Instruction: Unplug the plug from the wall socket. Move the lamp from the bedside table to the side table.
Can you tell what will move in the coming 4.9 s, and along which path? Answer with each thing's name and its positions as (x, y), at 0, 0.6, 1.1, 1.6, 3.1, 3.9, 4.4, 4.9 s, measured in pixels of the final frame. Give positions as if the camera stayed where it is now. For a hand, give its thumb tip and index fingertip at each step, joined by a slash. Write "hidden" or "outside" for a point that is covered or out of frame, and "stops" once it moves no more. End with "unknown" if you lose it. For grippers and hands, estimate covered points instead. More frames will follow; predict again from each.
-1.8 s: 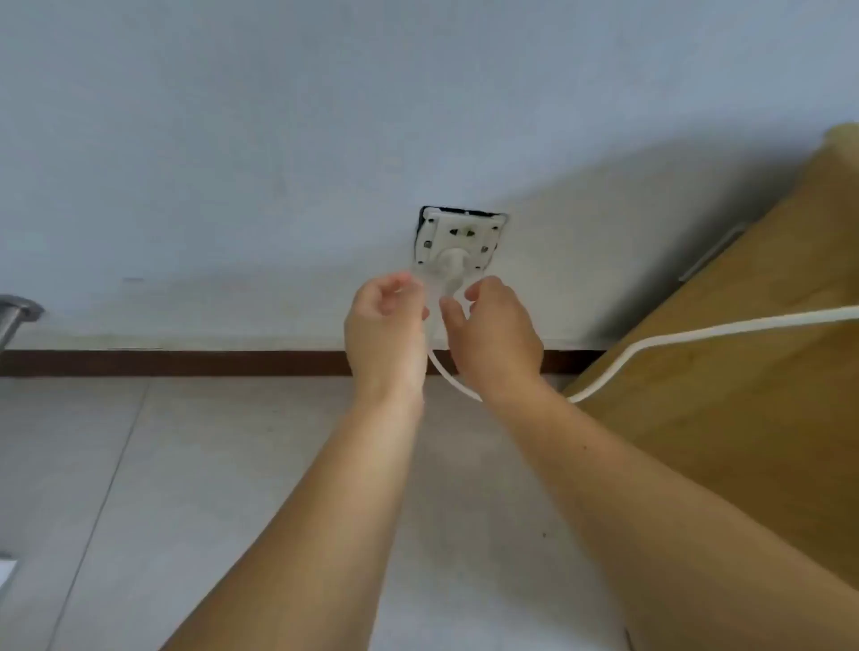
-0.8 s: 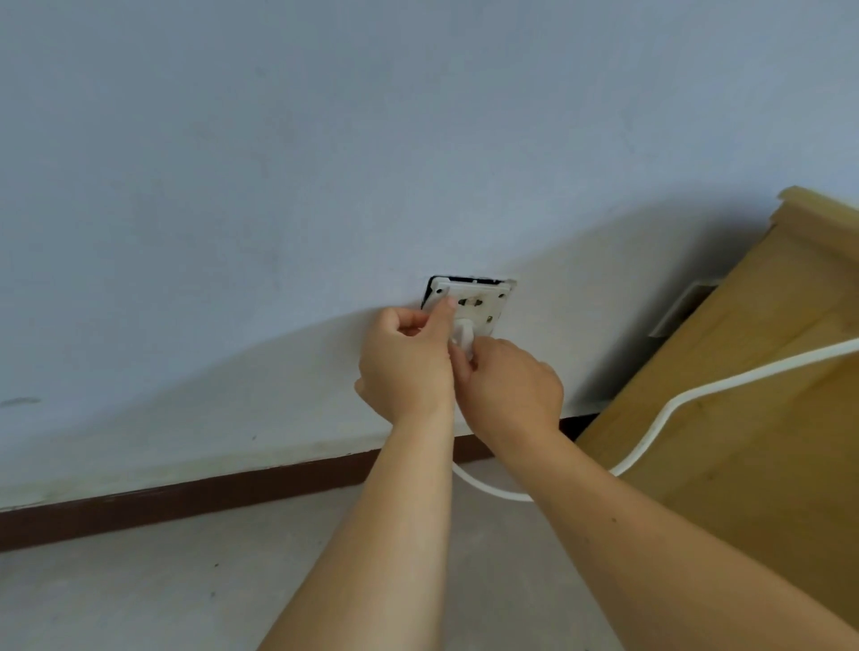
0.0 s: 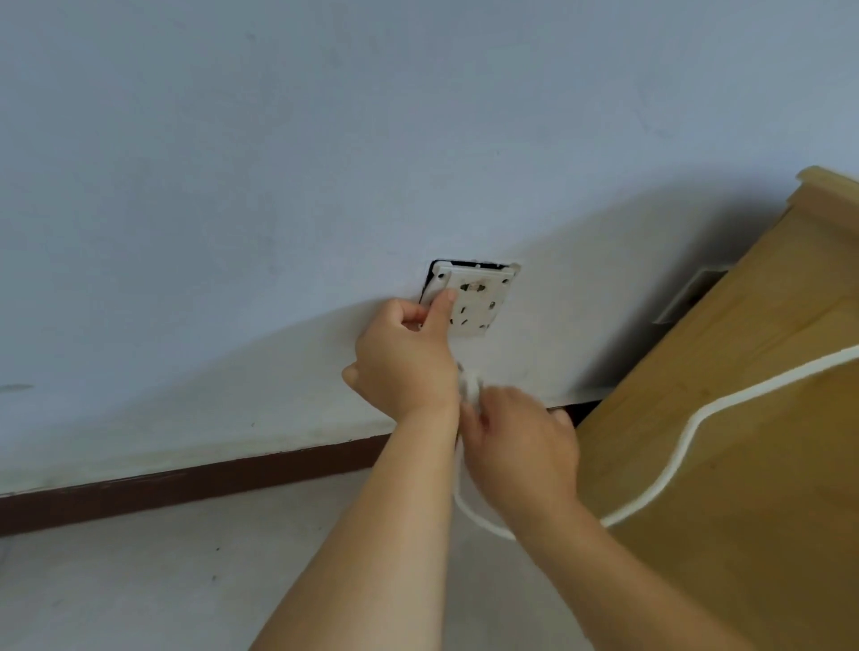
white lamp plug: (470, 387) (566, 332) (710, 235) outside hidden hidden hidden hidden
left hand: (442, 280)/(431, 325) (490, 310)/(514, 302) (669, 292)/(686, 271) outside unknown
right hand: (463, 383)/(486, 426) (549, 335)/(555, 385) (683, 237)/(682, 326) outside unknown

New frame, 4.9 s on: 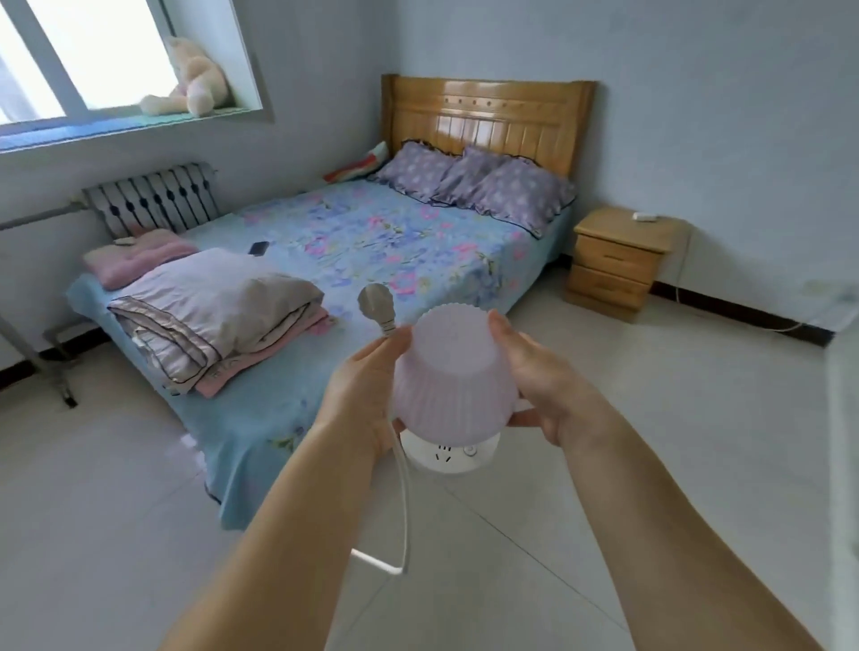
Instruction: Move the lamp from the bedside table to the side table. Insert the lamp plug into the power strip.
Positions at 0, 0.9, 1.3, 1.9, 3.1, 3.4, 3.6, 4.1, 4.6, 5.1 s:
white lamp plug: (377, 303) (546, 171) (596, 155) (629, 141) (657, 181) (656, 184) (655, 185) (646, 184) (649, 181) (655, 192)
table lamp with pleated shade: (454, 384) (567, 236) (611, 207) (637, 178) (669, 198) stops
left hand: (415, 324)/(414, 332) (560, 187)/(560, 188) (608, 166)/(608, 168) (635, 149)/(635, 151) (662, 185)/(665, 185) (661, 190)/(665, 187) (661, 189)/(664, 188) (650, 189)/(651, 189) (649, 189)/(646, 186) (638, 192)/(640, 194)
right hand: (490, 303)/(470, 325) (598, 184)/(584, 196) (639, 164)/(628, 173) (660, 148)/(656, 154) (683, 174)/(679, 184) (683, 184)/(679, 192) (683, 185)/(678, 197) (666, 175)/(664, 180) (647, 181)/(653, 183) (653, 191)/(653, 197)

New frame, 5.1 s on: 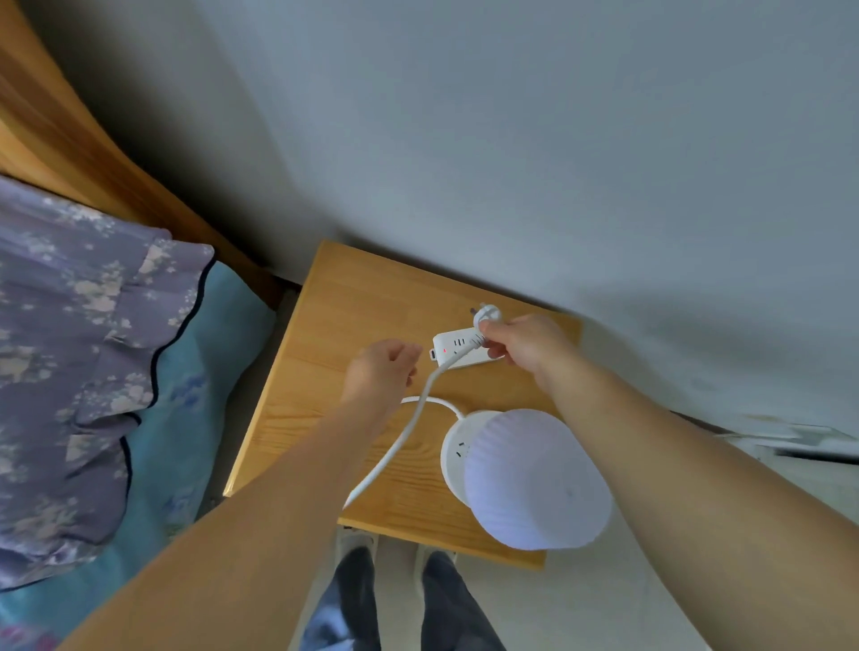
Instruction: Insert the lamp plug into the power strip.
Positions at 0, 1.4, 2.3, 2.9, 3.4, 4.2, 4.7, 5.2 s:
white lamp plug: (486, 319) (471, 355) stops
left hand: (417, 341)/(425, 364) (447, 365)/(443, 332) stops
right hand: (477, 318)/(476, 344) (462, 349)/(474, 355) (468, 360)/(470, 355) (467, 364)/(469, 360) (470, 356)/(474, 359) (458, 352)/(472, 353) (461, 357)/(473, 356) (459, 351)/(476, 358)

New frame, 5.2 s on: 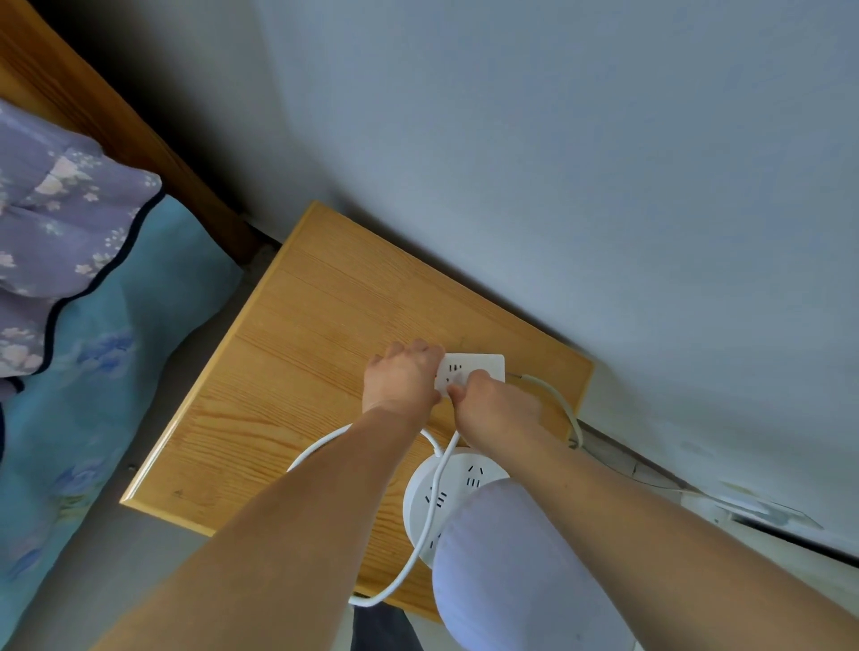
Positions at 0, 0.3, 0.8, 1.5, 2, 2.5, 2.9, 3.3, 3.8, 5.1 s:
white lamp plug: (460, 381) (477, 376) (478, 367) (476, 363) (471, 366) (473, 365) (488, 370) (488, 370) (487, 369) (473, 359)
small white power strip: (468, 368) (474, 362) (482, 354) (481, 355) (480, 355) (479, 353) (481, 354) (480, 352) stops
left hand: (437, 388)/(438, 351) (449, 381)/(443, 346) (457, 373)/(448, 339) stops
right hand: (453, 378)/(471, 387) (468, 374)/(484, 391) (470, 363)/(487, 370) (470, 366)/(476, 375) (478, 370)/(476, 369) (473, 367)/(476, 370) (479, 372)/(496, 388) (480, 373)/(497, 387) (481, 371)/(493, 386) (472, 362)/(487, 373)

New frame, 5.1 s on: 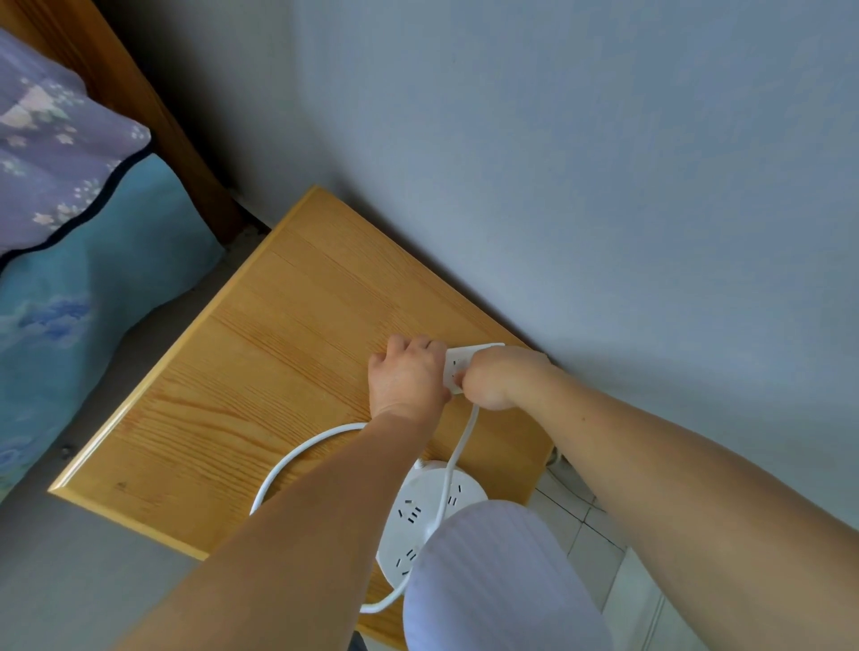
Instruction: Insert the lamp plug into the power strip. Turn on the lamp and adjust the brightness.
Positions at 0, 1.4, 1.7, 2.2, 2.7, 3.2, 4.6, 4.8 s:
left hand: (448, 381)/(440, 345) (409, 405)/(416, 332) (405, 448)/(403, 386) outside/(363, 576) outside (439, 649)/(418, 607) (495, 588)/(425, 539) (493, 583)/(423, 538)
right hand: (464, 374)/(477, 387) (504, 365)/(515, 391) (540, 408)/(531, 442) (574, 572)/(559, 592) (542, 626)/(542, 636) (516, 578)/(511, 568) (475, 516)/(450, 459) (469, 506)/(451, 449)

